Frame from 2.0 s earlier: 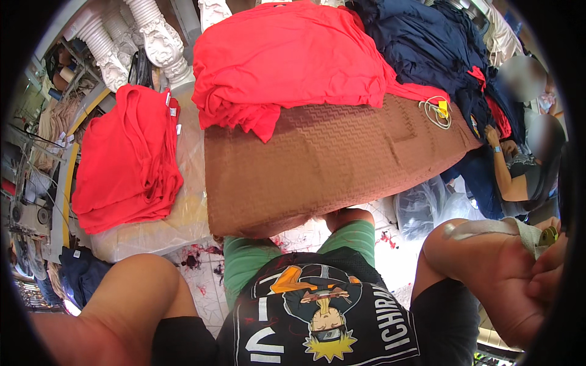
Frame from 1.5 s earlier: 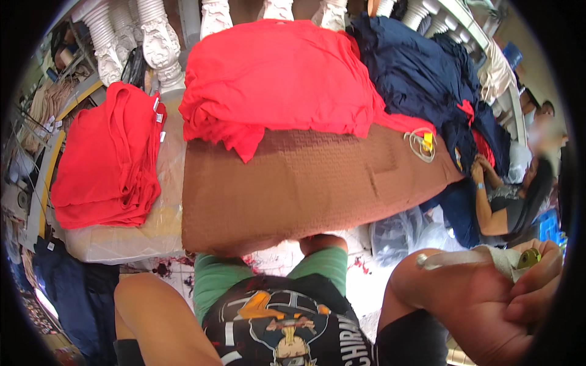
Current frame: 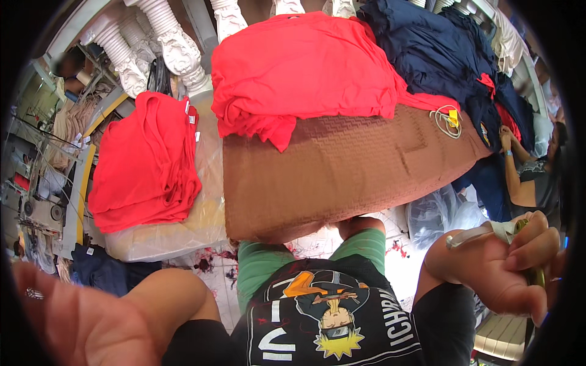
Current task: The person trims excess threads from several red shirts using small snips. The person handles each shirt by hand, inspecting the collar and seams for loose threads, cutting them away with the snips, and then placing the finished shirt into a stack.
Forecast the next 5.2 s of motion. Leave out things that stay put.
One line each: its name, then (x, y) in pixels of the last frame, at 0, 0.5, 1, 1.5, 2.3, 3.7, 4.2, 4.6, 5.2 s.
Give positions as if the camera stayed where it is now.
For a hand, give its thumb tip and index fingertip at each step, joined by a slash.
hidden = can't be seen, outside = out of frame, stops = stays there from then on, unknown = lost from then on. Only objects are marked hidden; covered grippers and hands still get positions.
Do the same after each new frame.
red shirt: (302, 69) (302, 69) (301, 64) (299, 108) (278, 163) (307, 152) (319, 152) (302, 155) (302, 155)
small thread snips: hidden (502, 185) (380, 147) (410, 129) (333, 317) (385, 204) (393, 217) (382, 220) (412, 178)

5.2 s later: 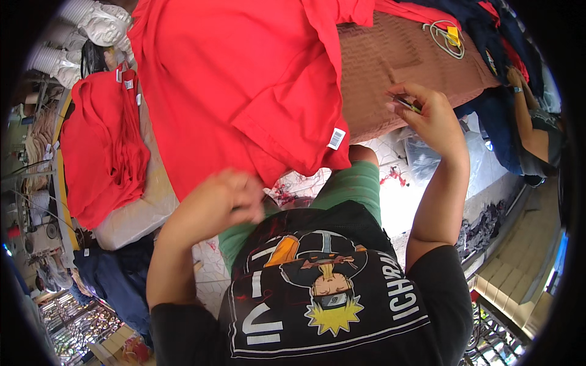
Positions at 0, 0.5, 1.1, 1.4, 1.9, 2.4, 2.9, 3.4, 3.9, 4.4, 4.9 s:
red shirt: (243, 91) (237, 97) (223, 107) (226, 113) (224, 112) (222, 113) (220, 109) (224, 107) (220, 108) (221, 108) (225, 105)
small thread snips: (407, 104) (352, 81) (313, 133) (286, 125) (284, 128) (278, 133) (274, 125) (279, 127) (266, 131) (265, 127) (272, 130)
left hand: (249, 218)/(249, 214) (234, 106)/(224, 97) (258, 141)/(253, 122) (274, 148)/(260, 127) (263, 135)/(260, 131) (252, 124)/(253, 125) (252, 143)/(248, 130) (249, 124)/(246, 121) (251, 126)/(244, 126) (251, 144)/(241, 128) (232, 125)/(236, 125)
right hand: (391, 107)/(391, 93) (327, 78)/(341, 83) (300, 137)/(305, 122) (284, 130)/(286, 114) (282, 133)/(282, 122) (278, 138)/(277, 128) (275, 129)/(273, 120) (278, 130)/(276, 125) (268, 135)/(268, 127) (264, 131)/(262, 125) (268, 135)/(268, 129)

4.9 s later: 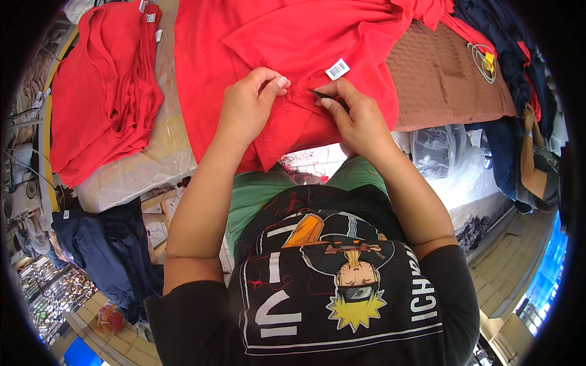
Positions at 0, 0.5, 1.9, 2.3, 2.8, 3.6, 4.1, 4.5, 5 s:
red shirt: (279, 57) (275, 57) (284, 57) (293, 48) (312, 46) (297, 46) (295, 45) (293, 45) (290, 48)
small thread snips: (328, 97) (323, 86) (351, 119) (369, 121) (437, 117) (388, 103) (391, 104) (366, 122) (382, 100)
left hand: (281, 80)/(282, 82) (285, 100)/(275, 84) (271, 132)/(266, 124) (264, 88)/(282, 66) (304, 49)/(296, 45) (356, 106)/(356, 91) (346, 80)/(345, 83) (351, 80)/(352, 84) (352, 85)/(352, 87)
right hand: (323, 101)/(323, 94) (323, 91)/(321, 80) (348, 123)/(347, 110) (364, 124)/(366, 113) (420, 117)/(419, 119) (382, 104)/(383, 93) (383, 106)/(384, 93) (365, 120)/(364, 108) (377, 101)/(370, 91)

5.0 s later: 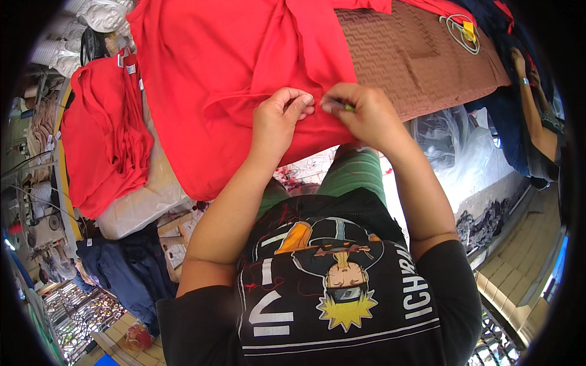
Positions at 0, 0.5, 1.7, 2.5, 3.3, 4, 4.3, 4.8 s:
red shirt: (243, 78) (242, 81) (244, 80) (248, 92) (270, 56) (274, 70) stops
small thread snips: (340, 105) (348, 105) (331, 115) (308, 97) (359, 64) (349, 106) (351, 107) (321, 127)
left hand: (308, 97)/(311, 98) (311, 109)/(311, 103) (302, 97)/(310, 100) (220, 127)/(197, 110) (270, 110)/(255, 95) (287, 123)/(284, 108) (277, 119)/(271, 114) (276, 97)/(267, 80)
right hand: (335, 108)/(325, 99) (333, 108)/(332, 101) (333, 120)/(328, 109) (301, 100)/(300, 84) (353, 61)/(342, 44) (352, 111)/(337, 97) (350, 114)/(337, 100) (329, 129)/(313, 118)

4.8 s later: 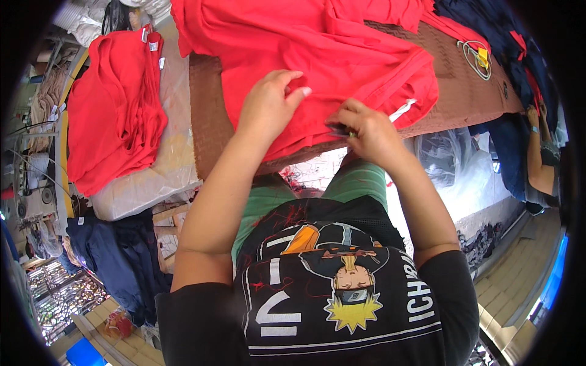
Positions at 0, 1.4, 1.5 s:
small thread snips: (342, 130) (374, 137) (384, 132)
left hand: (304, 94)/(296, 77) (290, 164)/(291, 156) (282, 165)/(283, 158)
right hand: (349, 133)/(335, 120) (366, 142)/(352, 122) (370, 138)/(357, 118)

